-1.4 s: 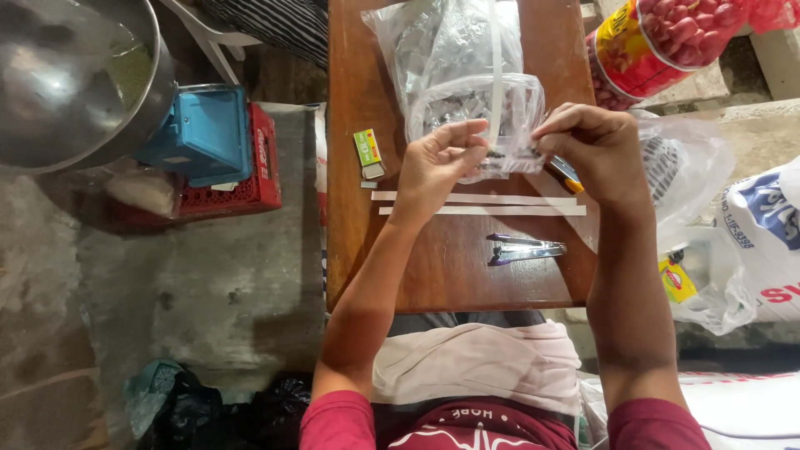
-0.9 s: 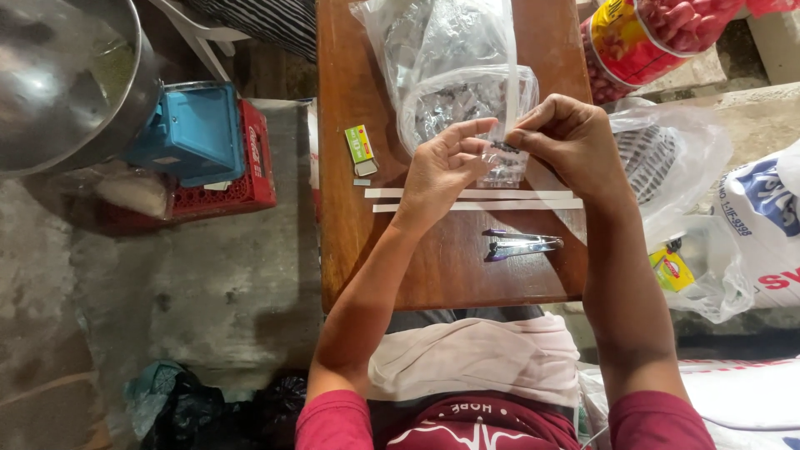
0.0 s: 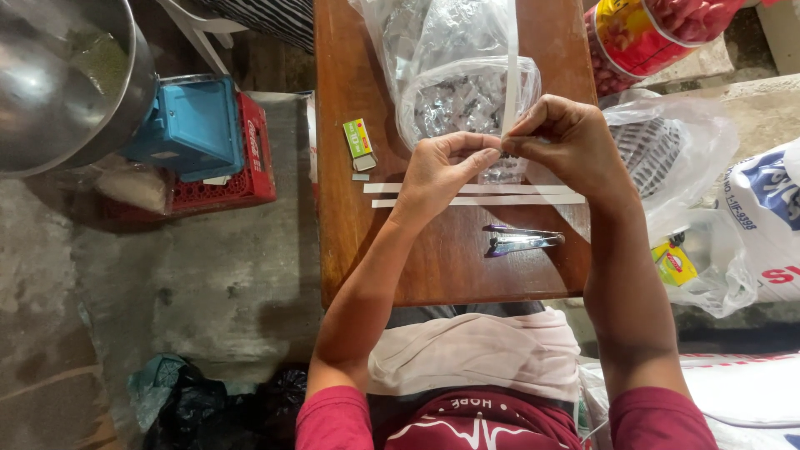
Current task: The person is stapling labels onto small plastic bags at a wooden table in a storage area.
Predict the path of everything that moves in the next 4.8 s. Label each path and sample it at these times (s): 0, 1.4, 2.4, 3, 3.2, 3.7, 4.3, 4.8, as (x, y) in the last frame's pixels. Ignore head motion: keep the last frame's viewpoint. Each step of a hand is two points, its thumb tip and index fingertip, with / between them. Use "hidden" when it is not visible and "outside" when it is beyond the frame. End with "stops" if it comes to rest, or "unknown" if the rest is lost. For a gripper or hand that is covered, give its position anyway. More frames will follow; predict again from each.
yellow stapler: hidden (548, 138) (549, 149) (536, 153) (533, 152) (523, 150) (515, 145) (536, 143)
white paper strip with stapled packets: (511, 85) (499, 84) (519, 74) (564, 78) (564, 80) (622, 204) (632, 172) (560, 84)
right hand: (510, 143)/(519, 136) (536, 167)/(568, 126) (540, 170)/(529, 133) (519, 177)/(518, 142) (511, 177)/(513, 140) (507, 175)/(510, 134) (495, 166)/(500, 134) (522, 163)/(522, 124)

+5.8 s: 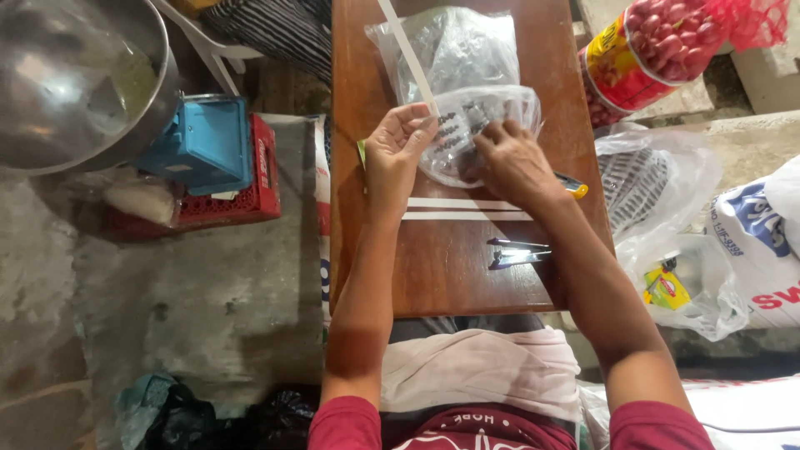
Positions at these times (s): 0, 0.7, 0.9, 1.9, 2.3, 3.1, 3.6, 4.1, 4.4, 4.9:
white paper strip with stapled packets: (415, 69) (420, 48) (450, 50) (505, 76) (506, 80) (508, 81) (536, 88) (541, 94) (526, 98) (520, 97)
small clear packet of peppercorns: hidden (489, 151) (535, 128) (502, 145) (503, 154) (548, 131) (524, 146) (521, 150) (518, 158) (518, 160)
left hand: (432, 124)/(430, 107) (444, 128)/(442, 112) (467, 139)/(469, 122) (474, 141)/(481, 129) (478, 151)/(483, 138) (491, 147)/(490, 130) (511, 166)/(510, 144) (502, 171)/(514, 150) (507, 161)/(509, 157) (505, 161)/(506, 155)
right hand: (474, 167)/(474, 139) (495, 153)/(495, 148) (527, 138)/(530, 127) (513, 180)/(501, 138) (526, 150)/(503, 139) (555, 121)/(560, 109) (532, 133)/(541, 113) (527, 141)/(540, 119) (517, 147)/(526, 127) (525, 147)/(533, 119)

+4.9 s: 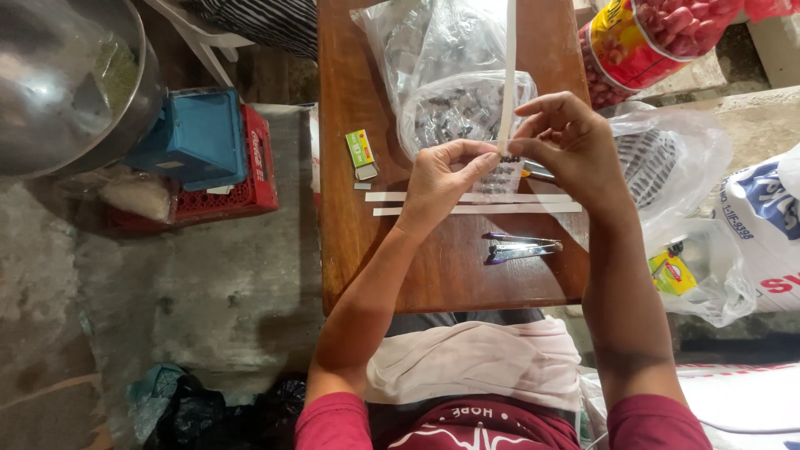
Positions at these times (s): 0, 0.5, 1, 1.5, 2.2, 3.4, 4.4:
yellow stapler: (538, 171) (538, 171) (538, 171) (538, 171) (566, 134) (527, 158) (523, 162)
white paper strip with stapled packets: (509, 90) (510, 88) (506, 89) (499, 88) (504, 88) (565, 88) (589, 114)
right hand: (515, 144)/(522, 113) (505, 145)/(525, 110) (502, 147)/(524, 114) (536, 141)/(544, 115) (564, 151)/(557, 116) (505, 181)/(501, 147) (492, 173)/(494, 147)

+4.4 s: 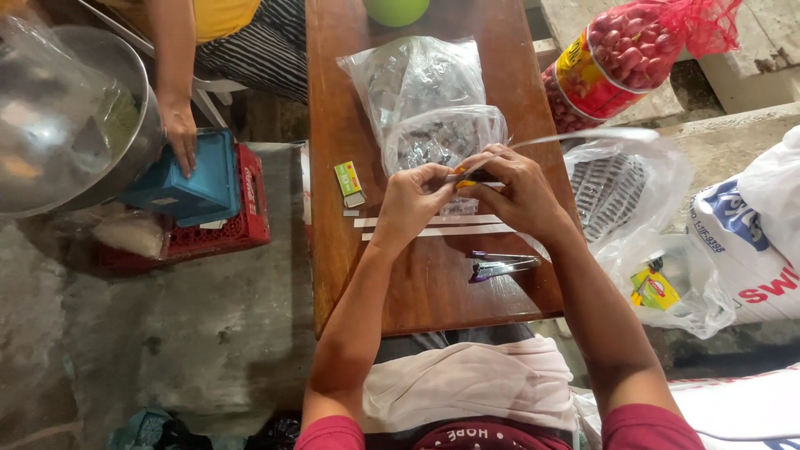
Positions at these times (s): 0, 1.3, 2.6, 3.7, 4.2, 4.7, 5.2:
yellow stapler: (479, 177) (489, 194) stops
white paper strip with stapled packets: (544, 139) (373, 101) (402, 89) (469, 117) (469, 117) (465, 118) (474, 119)
small clear packet of peppercorns: hidden hidden (486, 141) (468, 162) (467, 168) (469, 171) (472, 174)
left hand: (455, 186)/(456, 175) (392, 151)/(386, 129) (424, 159)/(417, 138) (467, 184)/(464, 154) (451, 171)/(457, 168) (454, 172)/(457, 168) (457, 174)/(461, 170)
right hand: (463, 192)/(463, 170) (465, 171)/(451, 150) (494, 138)/(497, 135) (478, 151)/(487, 153) (471, 157)/(481, 157) (475, 159)/(476, 158) (469, 163)/(472, 162)

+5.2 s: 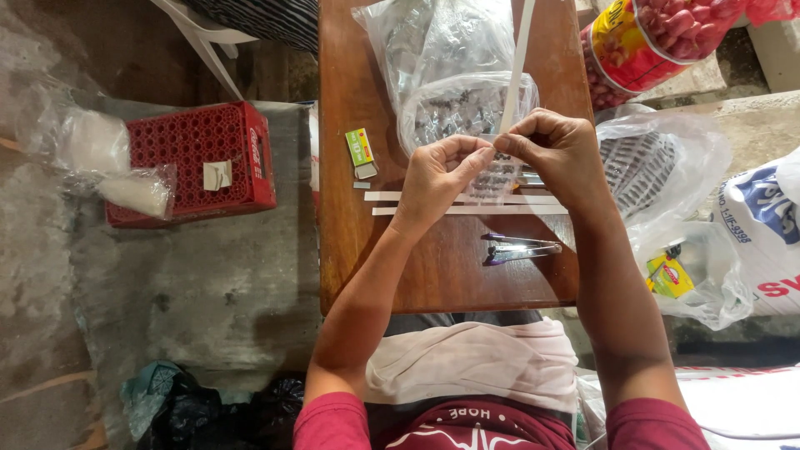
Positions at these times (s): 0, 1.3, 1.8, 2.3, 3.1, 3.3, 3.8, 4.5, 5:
yellow stapler: (530, 181) (529, 180) (561, 152) (561, 144) (537, 153) (530, 152) (519, 151) (518, 176) (552, 179)
white paper strip with stapled packets: (512, 90) (494, 85) (495, 82) (528, 76) (643, 134) (608, 106) (605, 117) (445, 76) (417, 80)
left hand: (488, 154)/(492, 149) (480, 145)/(483, 139) (480, 148)/(483, 139) (496, 158)/(497, 143) (495, 156)/(496, 143) (495, 155)/(494, 142) (490, 154)/(491, 140) (437, 120)/(439, 111) (416, 114)/(419, 104)
right hand: (502, 141)/(505, 141) (523, 179)/(536, 152) (550, 164)/(547, 138) (530, 168)/(539, 126) (511, 176)/(514, 138) (504, 174)/(512, 138) (499, 168)/(504, 138) (510, 190)/(507, 159) (501, 139)/(477, 137)

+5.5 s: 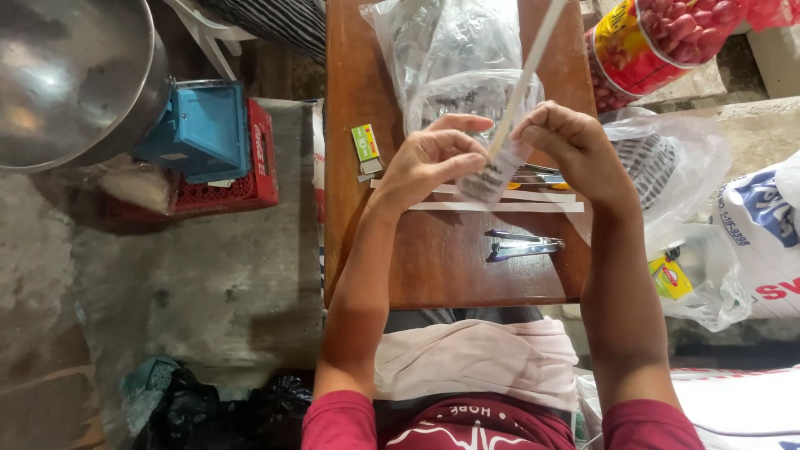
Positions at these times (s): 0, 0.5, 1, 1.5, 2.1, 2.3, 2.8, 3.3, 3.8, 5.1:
yellow stapler: (540, 177) (540, 177) (540, 177) (540, 177) (540, 177) (540, 177) (540, 177) (540, 177) (548, 170) (556, 141)
white paper strip with stapled packets: (519, 94) (499, 87) (514, 88) (550, 97) (537, 102) (529, 101) (527, 99) (524, 96) (518, 87) (594, 90)
small clear packet of peppercorns: (521, 138) (528, 127) (560, 119) (537, 148) (527, 153) (527, 155) (528, 156) (526, 155) (522, 148) hidden
left hand: (477, 163)/(482, 158) (475, 152)/(484, 148) (491, 148)/(496, 139) (519, 166)/(520, 156) (512, 161)/(517, 152) (513, 163)/(517, 155) (513, 164)/(515, 155) (509, 162)/(511, 154) (504, 156)/(506, 146) (508, 161)/(511, 145)
right hand: (525, 136)/(520, 139) (532, 142)/(533, 114) (573, 109)/(573, 106) (543, 138)/(551, 132) (531, 144)/(544, 140) (525, 149)/(536, 144) (535, 144)/(538, 134) (532, 146)/(535, 130) (530, 184)/(532, 151) (518, 178)/(521, 137)

